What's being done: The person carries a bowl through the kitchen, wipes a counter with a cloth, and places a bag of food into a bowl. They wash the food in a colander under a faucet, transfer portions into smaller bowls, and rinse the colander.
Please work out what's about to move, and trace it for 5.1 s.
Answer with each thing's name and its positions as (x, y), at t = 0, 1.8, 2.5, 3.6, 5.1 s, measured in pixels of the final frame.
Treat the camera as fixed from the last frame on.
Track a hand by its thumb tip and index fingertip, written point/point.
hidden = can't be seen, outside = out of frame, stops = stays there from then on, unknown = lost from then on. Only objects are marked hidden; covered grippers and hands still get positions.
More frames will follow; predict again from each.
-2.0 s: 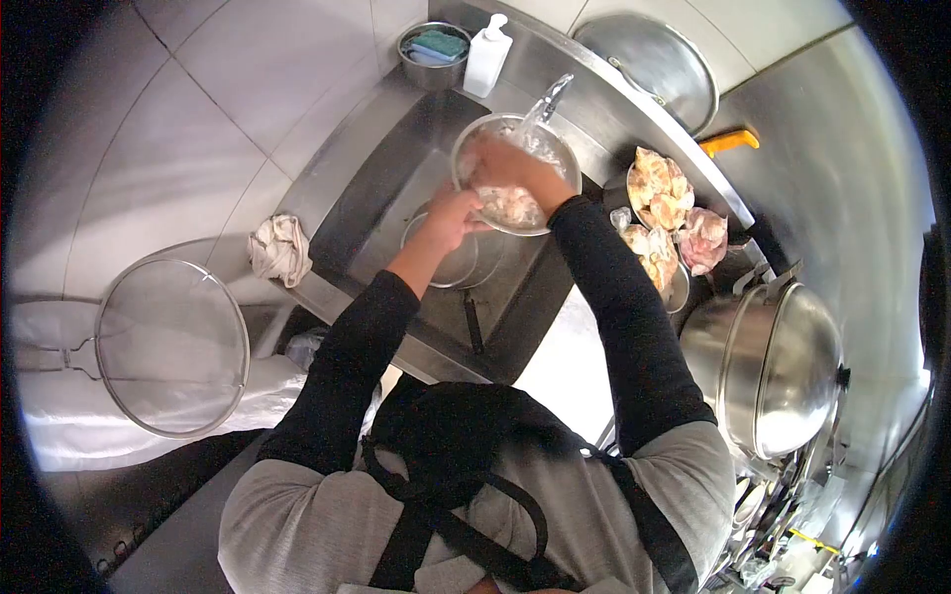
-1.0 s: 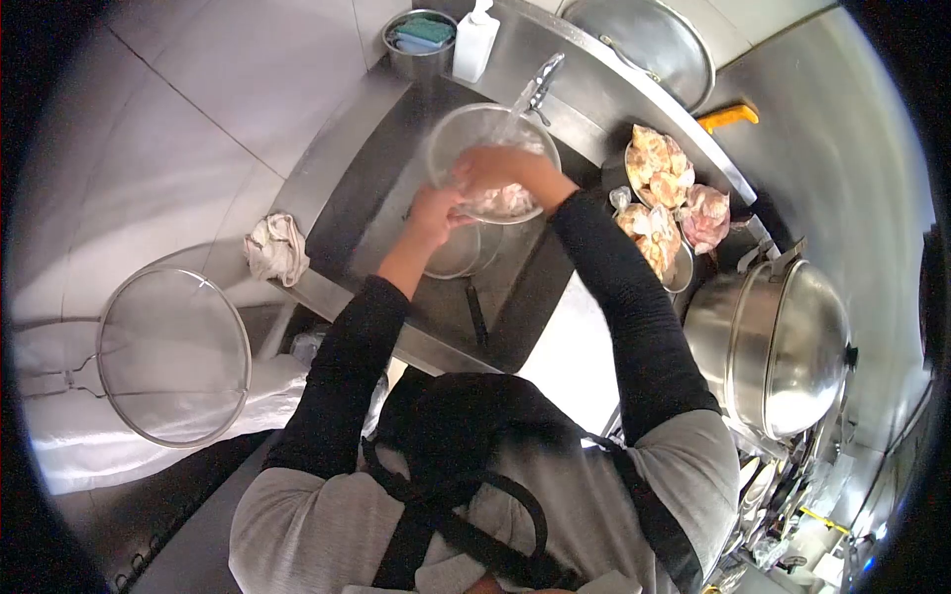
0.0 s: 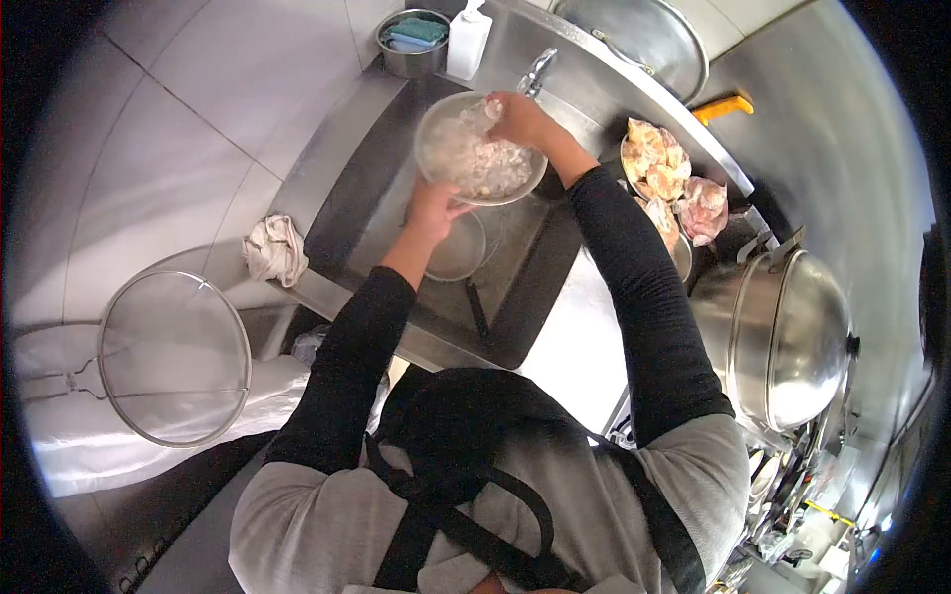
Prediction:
metal colander of shrimp pieces: (480, 148) (416, 164) (363, 177) (343, 198) (332, 199)
steel mixing bowl: (452, 245) (452, 245) (466, 161) (475, 182) (479, 167)
left hand: (455, 187)/(439, 162) (394, 212)/(380, 192) (343, 238)/(343, 222) (328, 261)/(326, 240) (320, 255)/(315, 235)
right hand: (492, 131)/(486, 104) (493, 246)/(489, 253) (487, 155)/(494, 144) (491, 192)/(489, 193) (484, 157)/(490, 145)

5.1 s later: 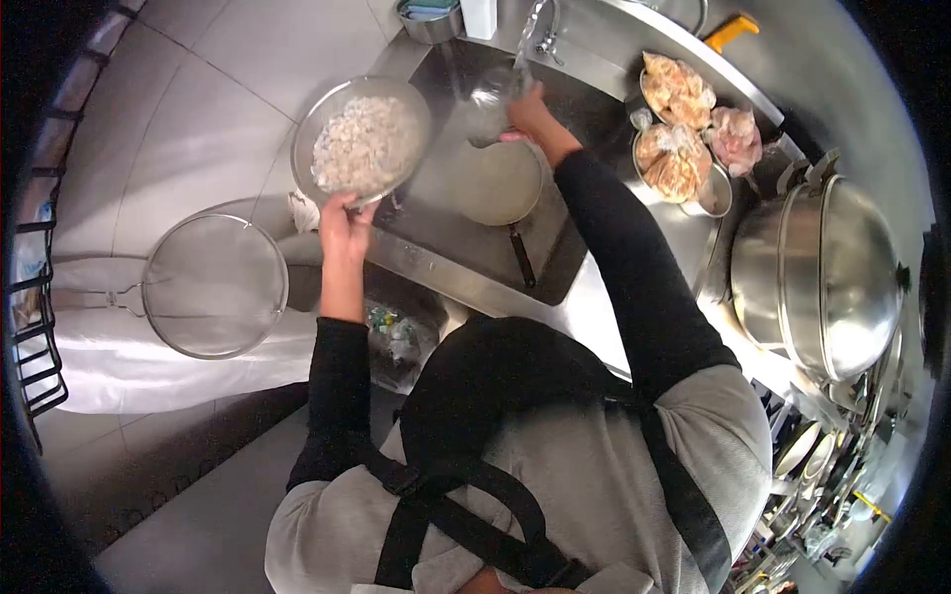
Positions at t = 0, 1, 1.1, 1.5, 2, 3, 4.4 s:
metal colander of shrimp pieces: (361, 143) (406, 113) (405, 113) (386, 117) (385, 122) (385, 125) (395, 118)
steel mixing bowl: (498, 104) (503, 168) (511, 153) (524, 106) (482, 179) (473, 150) (593, 200)
left hand: (352, 191)/(349, 178) (383, 156)/(382, 140) (383, 157)/(382, 142) (368, 159)/(363, 144) (364, 160)/(360, 144) (367, 160)/(363, 146) (365, 164)/(367, 150)
right hand: (508, 104)/(513, 93) (512, 194)/(510, 186) (514, 178)/(517, 169) (528, 130)/(530, 125) (507, 195)/(509, 182) (496, 166)/(488, 153) (634, 222)/(635, 221)

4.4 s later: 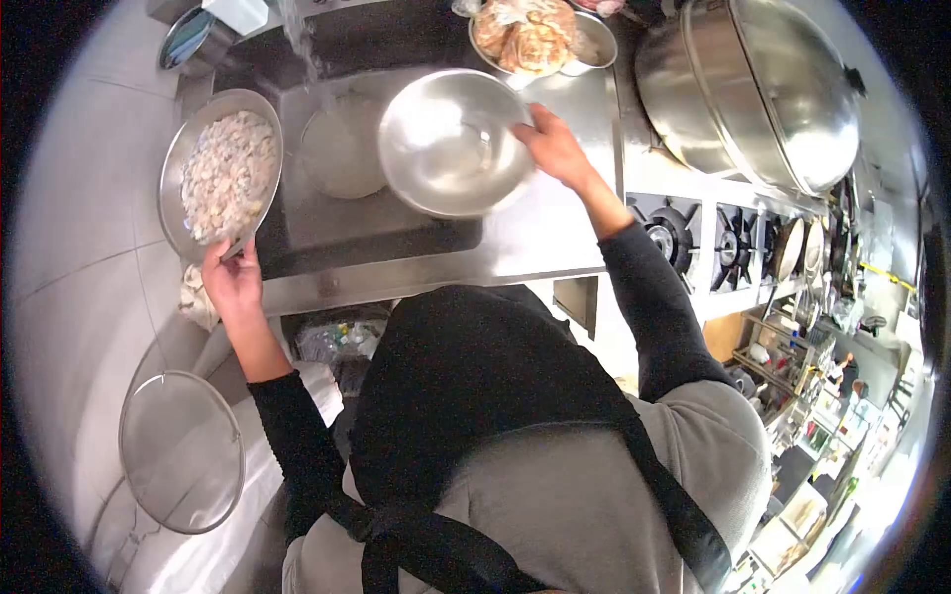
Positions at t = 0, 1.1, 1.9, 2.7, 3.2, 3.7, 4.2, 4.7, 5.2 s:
metal colander of shrimp pieces: (221, 175) (223, 178) (249, 204) (306, 169) (495, 130) (527, 163) (542, 172) stops
steel mixing bowl: (456, 143) (538, 120) (538, 120) (531, 151) (573, 208) hidden hidden hidden hidden
left hand: (224, 239)/(218, 223) (227, 240)/(220, 220) (262, 270)/(256, 247) (296, 243)/(296, 221) (425, 169)/(411, 134) (470, 161)/(451, 132) (629, 214)/(642, 168) (712, 403)/(735, 380) (726, 393)/(737, 385)
right hand: (519, 126)/(521, 121) (408, 193)/(410, 162) (281, 82)/(274, 73) (510, 215)/(505, 195) (603, 162)/(598, 163) (609, 199)/(599, 199) (614, 393)/(615, 391) (587, 439)/(579, 442) (626, 438)/(622, 438)

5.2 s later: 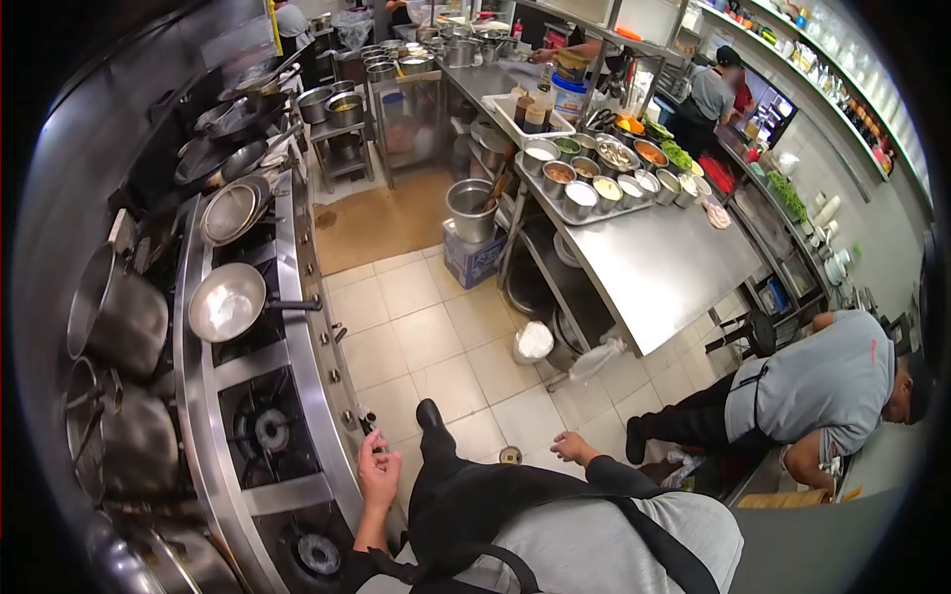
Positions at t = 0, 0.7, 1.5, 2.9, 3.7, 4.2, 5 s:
squeeze bottle of brown sauce: hidden hidden (529, 94) outside hidden outside (288, 389)
left hand: (395, 455)/(377, 431) (386, 240)/(376, 225) (424, 234)/(407, 227) outside unknown
right hand: (550, 448)/(553, 444) (555, 108)/(563, 112) (528, 79)/(535, 73) (255, 505)/(230, 508) (326, 530)/(315, 525) (338, 528)/(328, 522) (391, 328)/(370, 316)

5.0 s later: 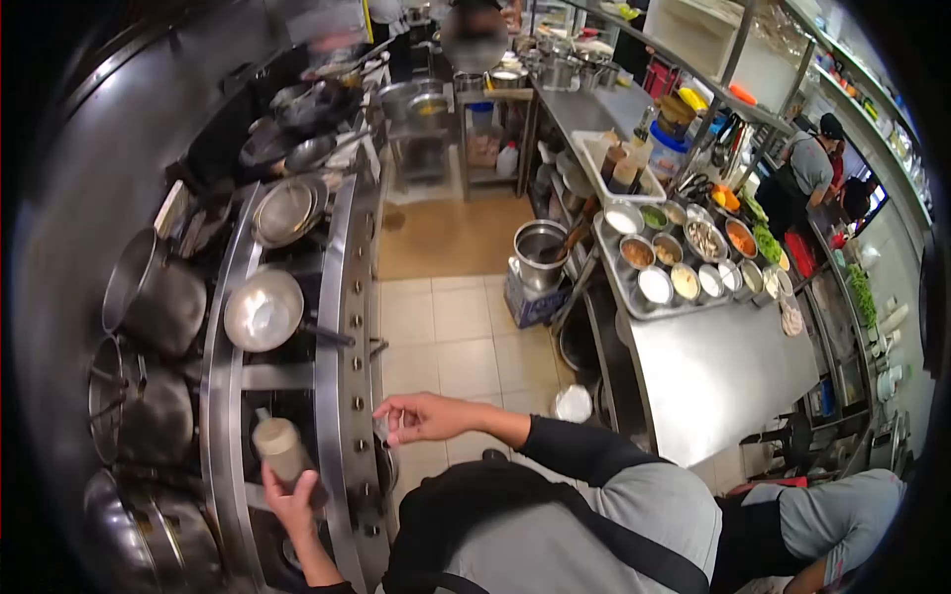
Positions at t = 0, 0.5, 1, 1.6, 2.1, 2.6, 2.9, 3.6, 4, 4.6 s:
squeeze bottle of brown sauce: (287, 460) (458, 270) (633, 96) (634, 148) hidden hidden hidden hidden hidden hidden
left hand: (310, 475)/(279, 453) (462, 300)/(452, 257) (413, 295)/(394, 278) (403, 422)/(375, 425) (467, 509)/(456, 515) outside outside outside outside outside
right hand: (393, 439)/(377, 415) (463, 275)/(470, 243) (629, 96)/(644, 87) (623, 142)/(628, 136) (500, 284)/(496, 276) (486, 412)/(491, 406) (400, 446)/(401, 439) (331, 548)/(336, 543) outside outside

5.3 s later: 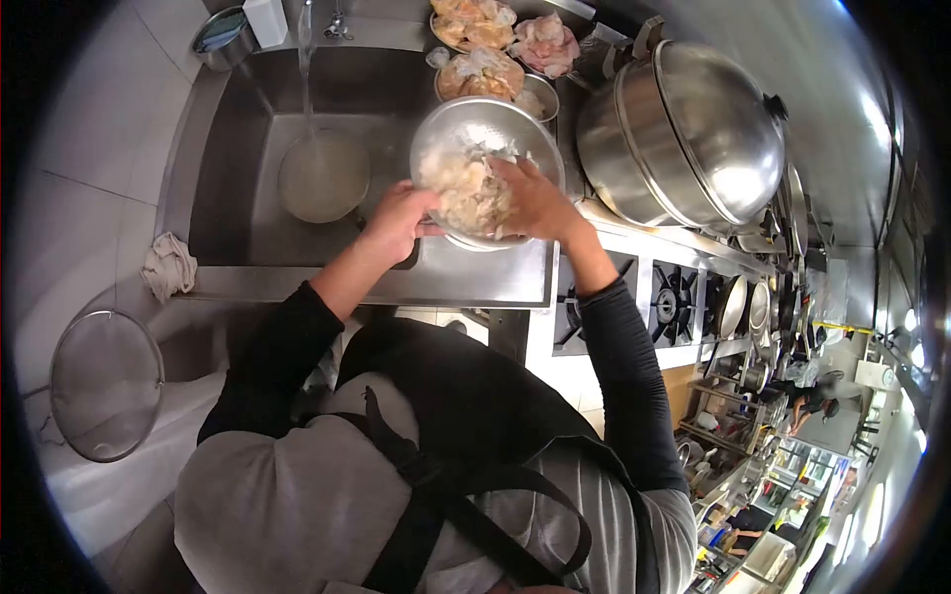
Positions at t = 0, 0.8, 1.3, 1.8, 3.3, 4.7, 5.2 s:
metal colander of shrimp pieces: (486, 169) (481, 164) (502, 178) (508, 175) (500, 174) (508, 182) (499, 179)
left hand: (442, 199)/(443, 189) (441, 189)/(445, 180) (456, 201)/(455, 191) (465, 198)/(467, 188) (456, 194)/(460, 186) (465, 199)/(466, 189) (454, 202)/(455, 192)
right hand: (498, 213)/(493, 167) (487, 191)/(490, 155) (491, 205)/(499, 153) (492, 195)/(512, 153) (491, 177)/(486, 139) (489, 191)/(500, 147) (514, 176)/(507, 150)

